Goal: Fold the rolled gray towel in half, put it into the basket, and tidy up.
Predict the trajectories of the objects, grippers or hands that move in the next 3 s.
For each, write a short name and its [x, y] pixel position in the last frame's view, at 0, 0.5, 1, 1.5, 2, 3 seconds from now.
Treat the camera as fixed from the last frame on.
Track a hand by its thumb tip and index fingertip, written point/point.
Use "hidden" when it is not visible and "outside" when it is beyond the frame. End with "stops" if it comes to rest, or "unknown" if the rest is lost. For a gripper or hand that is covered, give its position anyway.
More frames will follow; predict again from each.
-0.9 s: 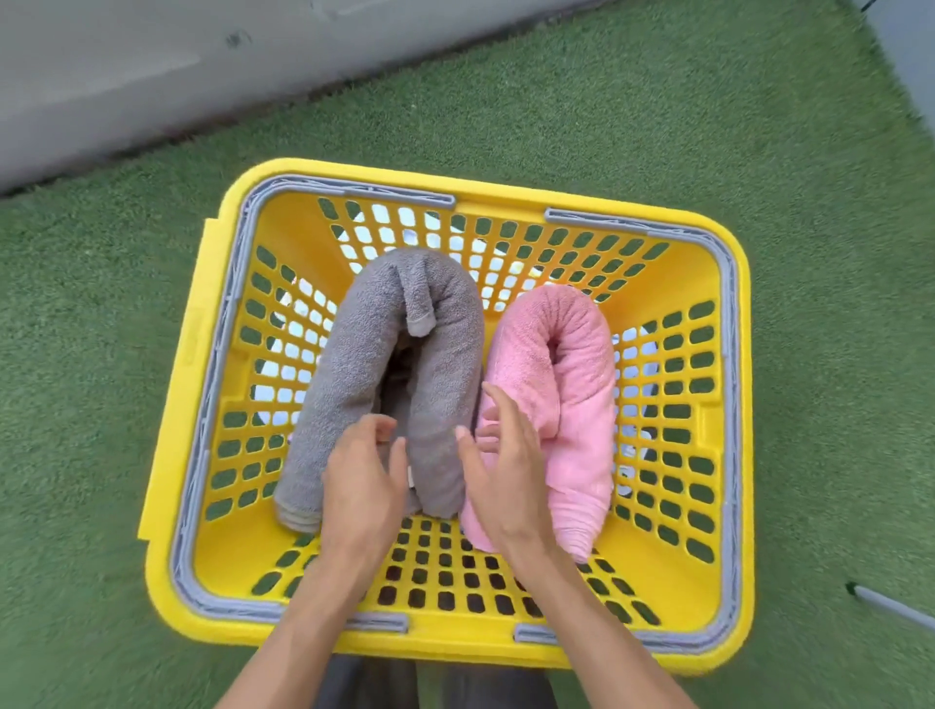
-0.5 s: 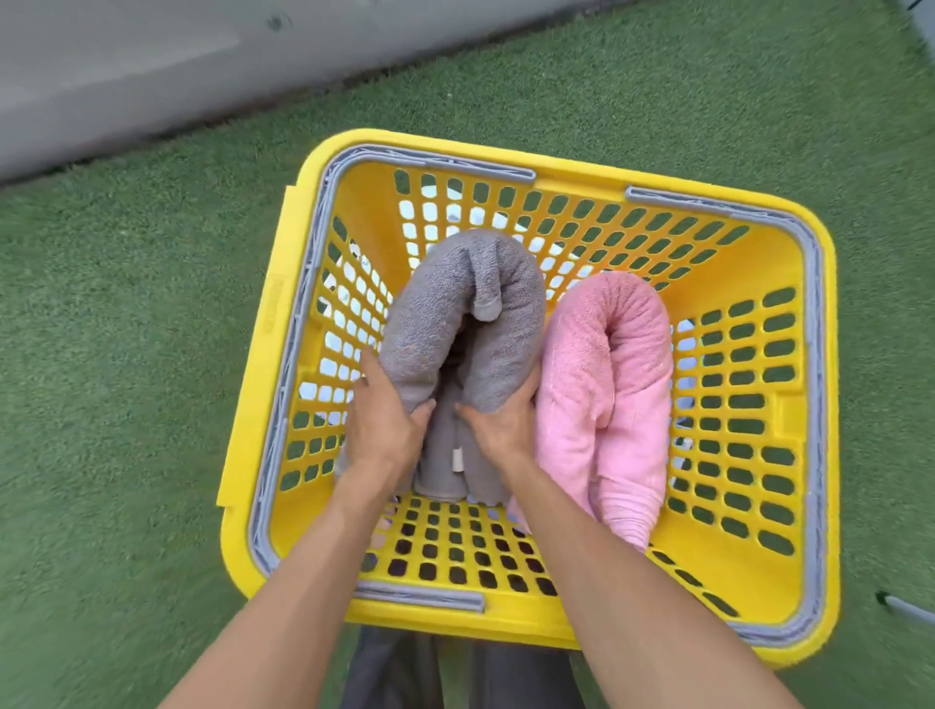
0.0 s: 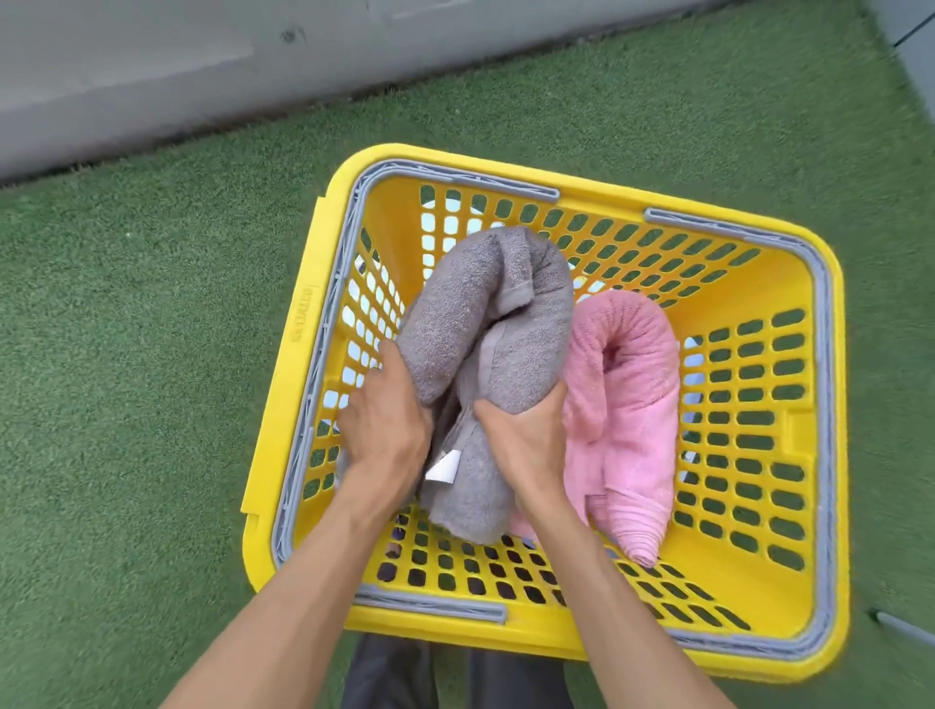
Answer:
rolled gray towel: [467, 368] [462, 372] [458, 370] [470, 372] [462, 374] [488, 363]
left hand: [411, 395]/[384, 349] [428, 400]/[390, 367] [452, 403]/[445, 377] [497, 405]/[504, 407] [480, 380]/[460, 386] [453, 415]/[394, 363]
right hand: [480, 402]/[535, 380] [528, 392]/[500, 389] [449, 420]/[498, 400] [499, 409]/[533, 383] [487, 403]/[532, 373] [492, 407]/[545, 345]

